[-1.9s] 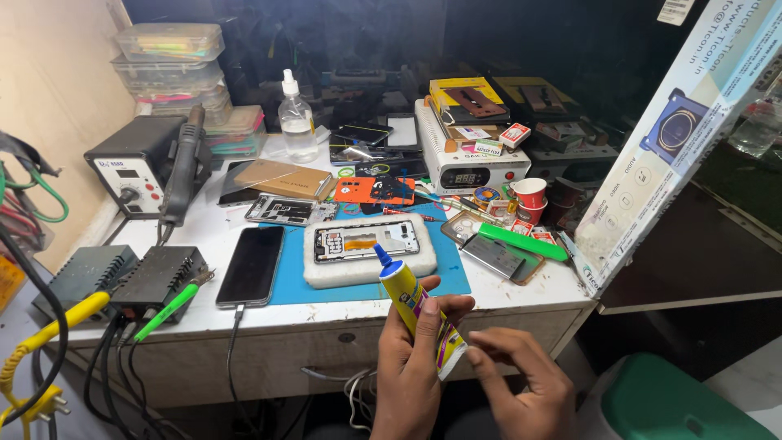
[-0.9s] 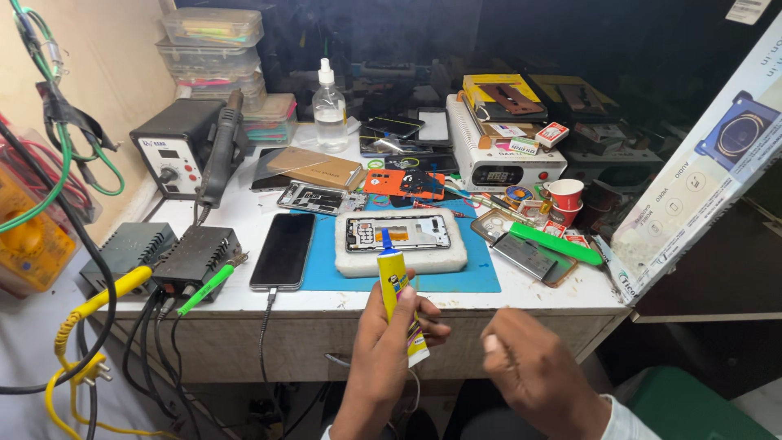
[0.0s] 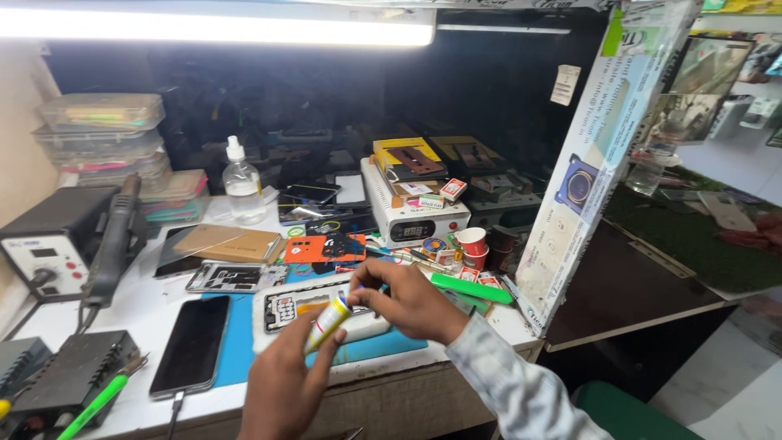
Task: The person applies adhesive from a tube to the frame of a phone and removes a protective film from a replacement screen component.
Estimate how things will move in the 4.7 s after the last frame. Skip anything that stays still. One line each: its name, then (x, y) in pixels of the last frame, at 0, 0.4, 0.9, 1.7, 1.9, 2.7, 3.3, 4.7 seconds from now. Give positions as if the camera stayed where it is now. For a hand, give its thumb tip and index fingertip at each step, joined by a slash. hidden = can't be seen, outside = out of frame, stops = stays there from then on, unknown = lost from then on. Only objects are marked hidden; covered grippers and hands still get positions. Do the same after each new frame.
yellow glue tube: (328, 321) (321, 237) (302, 245) (305, 248) (308, 252) (334, 248) (350, 244) (351, 240)
small blue glue cap: (355, 243) (370, 220) (378, 222) (397, 286) (402, 305) stops
left hand: (341, 334)/(323, 306) (308, 250)/(303, 240) (276, 247)/(286, 245) (274, 244)/(286, 245) (273, 245)/(290, 247) (309, 221)/(313, 225) (324, 215)/(325, 228) (324, 220)/(333, 219)
right hand: (354, 294)/(359, 295) (366, 224)/(359, 214) (372, 223)/(368, 222) (388, 294)/(394, 273) (334, 239)/(339, 218) (329, 221)/(325, 231) (341, 212)/(332, 230) (345, 214)/(334, 227)

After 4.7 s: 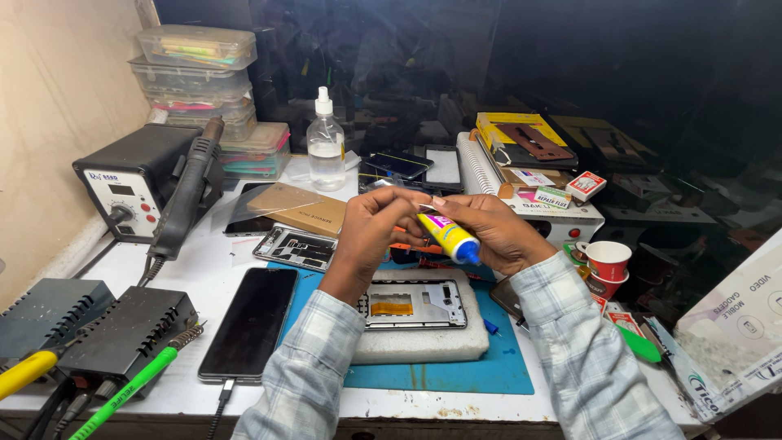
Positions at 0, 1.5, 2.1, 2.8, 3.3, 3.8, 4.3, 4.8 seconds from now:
yellow glue tube: (446, 233) (437, 258) (471, 171) (445, 186) (440, 187) (470, 155) (451, 159) (412, 185)
phone frame with orange flex cable: (408, 304) (408, 304) (408, 305) (419, 299) (438, 278) (397, 229) (381, 232) (366, 230)
left hand: (416, 203)/(426, 202) (425, 216)/(429, 219) (392, 339)/(335, 271) (386, 327)/(347, 257) (433, 247)/(392, 218) (313, 176)/(397, 174) (325, 175)/(402, 178) (306, 172)/(379, 177)
right hand: (443, 198)/(424, 212) (445, 222)/(443, 227) (494, 172)/(479, 175) (469, 189)/(454, 190) (456, 201)/(441, 194) (491, 174)/(478, 158) (477, 168)/(468, 148) (442, 190)/(431, 170)

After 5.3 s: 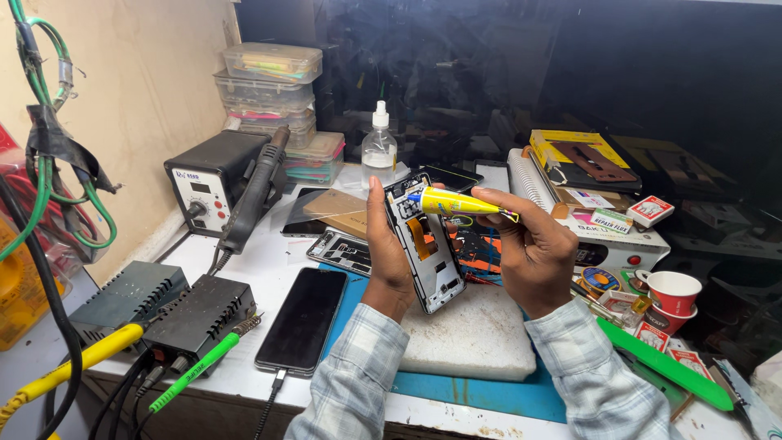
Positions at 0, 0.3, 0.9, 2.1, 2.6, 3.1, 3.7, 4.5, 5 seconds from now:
yellow glue tube: (462, 203) (456, 205) (461, 201) (463, 201) (463, 204) (459, 206) (455, 212) (453, 221) (450, 225)
left hand: (372, 182)/(440, 185) (373, 182)/(442, 187) (380, 184)/(452, 195) (388, 184)/(457, 193) (387, 184)/(457, 192) (385, 184)/(452, 193) (378, 182)/(447, 190) (372, 182)/(441, 186) (366, 181)/(436, 186)
right hand: (495, 212)/(483, 191) (491, 212)/(480, 192) (492, 209)/(483, 187) (498, 208)/(488, 188) (500, 209)/(488, 190) (500, 210)/(484, 192) (500, 216)/(479, 197) (512, 226)/(477, 202) (507, 227)/(474, 205)

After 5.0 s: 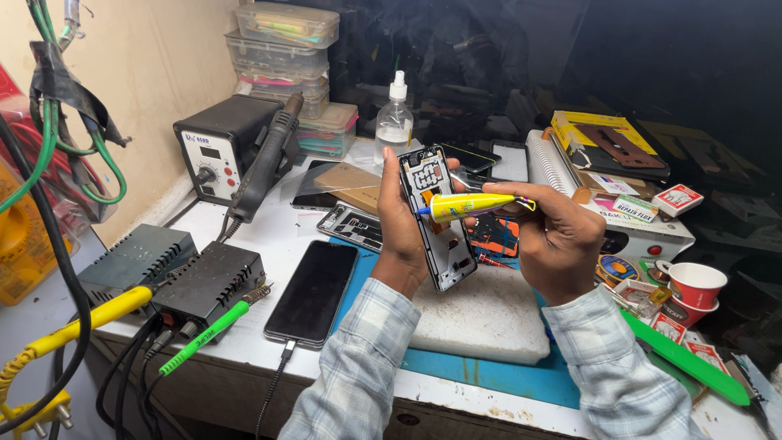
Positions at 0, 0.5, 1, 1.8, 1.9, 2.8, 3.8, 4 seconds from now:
yellow glue tube: (472, 204) (468, 208) (475, 200) (472, 207) (471, 208) (460, 217) (459, 226) (458, 227)
phone frame with orange flex cable: (436, 219) (431, 217) (437, 220) (435, 218) (432, 218) (415, 209) (402, 206) (399, 205)
left hand: (385, 154)/(458, 163) (372, 154)/(439, 153) (383, 153)/(459, 162) (379, 151)/(454, 158) (375, 151)/(445, 155) (348, 153)/(428, 152) (331, 159)/(408, 148) (327, 159)/(406, 147)
right hand: (532, 208)/(499, 183) (523, 209)/(494, 186) (534, 207)/(502, 180) (532, 210)/(498, 185) (531, 209)/(497, 186) (516, 210)/(484, 194) (510, 213)/(479, 202) (509, 214)/(479, 202)

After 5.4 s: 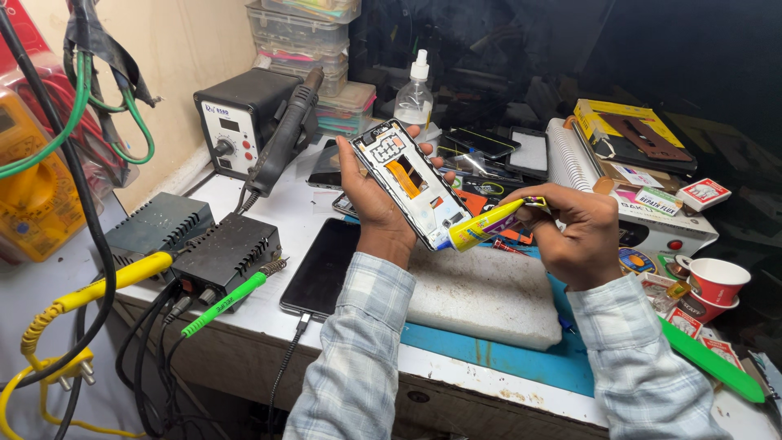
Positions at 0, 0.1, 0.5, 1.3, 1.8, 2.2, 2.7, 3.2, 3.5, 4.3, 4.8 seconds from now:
yellow glue tube: (487, 222) (492, 218) (639, 116) (572, 150) (558, 143) (547, 147) (538, 153) stops
phone frame with orange flex cable: (411, 185) (411, 185) (431, 186) (491, 249) (458, 202) (469, 205) stops
left hand: (336, 145)/(413, 129) (340, 145)/(414, 130) (362, 136)/(441, 122) (484, 153)/(549, 222) (406, 140)/(479, 146) (426, 139)/(487, 128) (428, 139)/(485, 122) (429, 140)/(487, 125) (430, 139)/(489, 125) (429, 139)/(489, 127) (425, 138)/(490, 141)
right hand: (535, 206)/(512, 195) (532, 200)/(515, 192) (644, 144)/(632, 118) (583, 170)/(581, 152) (583, 157)/(590, 135) (571, 160)/(577, 139) (563, 165)/(566, 145) stops

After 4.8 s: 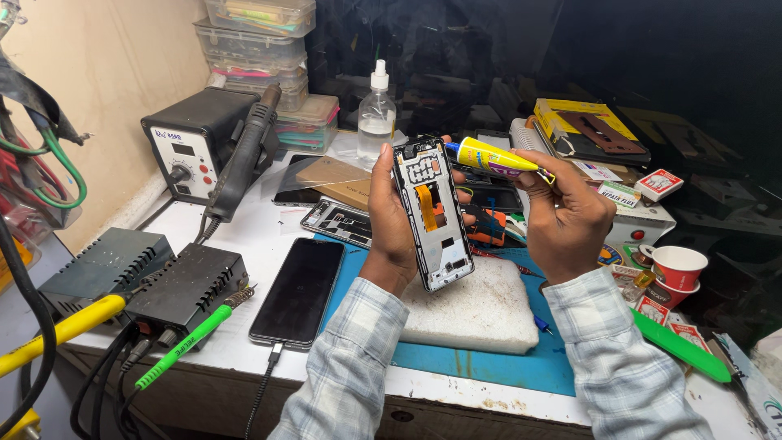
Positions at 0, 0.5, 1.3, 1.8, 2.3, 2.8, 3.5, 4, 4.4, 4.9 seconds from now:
yellow glue tube: (497, 159) (499, 160) (496, 165) (492, 170) (491, 170) (486, 174) (481, 178) stops
phone frame with orange flex cable: (433, 214) (431, 214) (427, 211) (421, 209) (418, 206) (410, 203) (401, 200) stops
left hand: (382, 150)/(449, 148) (380, 151)/(449, 140) (371, 148)/(443, 138) (363, 149)/(435, 134) (359, 149)/(428, 135) (347, 150)/(417, 129) (335, 151)/(402, 125) (329, 151)/(397, 127) (321, 155)/(385, 126) (327, 153)/(393, 129)
right hand: (523, 170)/(522, 150) (528, 169)/(524, 151) (528, 171)/(520, 153) (524, 174)/(515, 156) (523, 175)/(514, 158) (518, 175)/(511, 159) (522, 181)/(506, 163) (523, 183)/(505, 165) stops

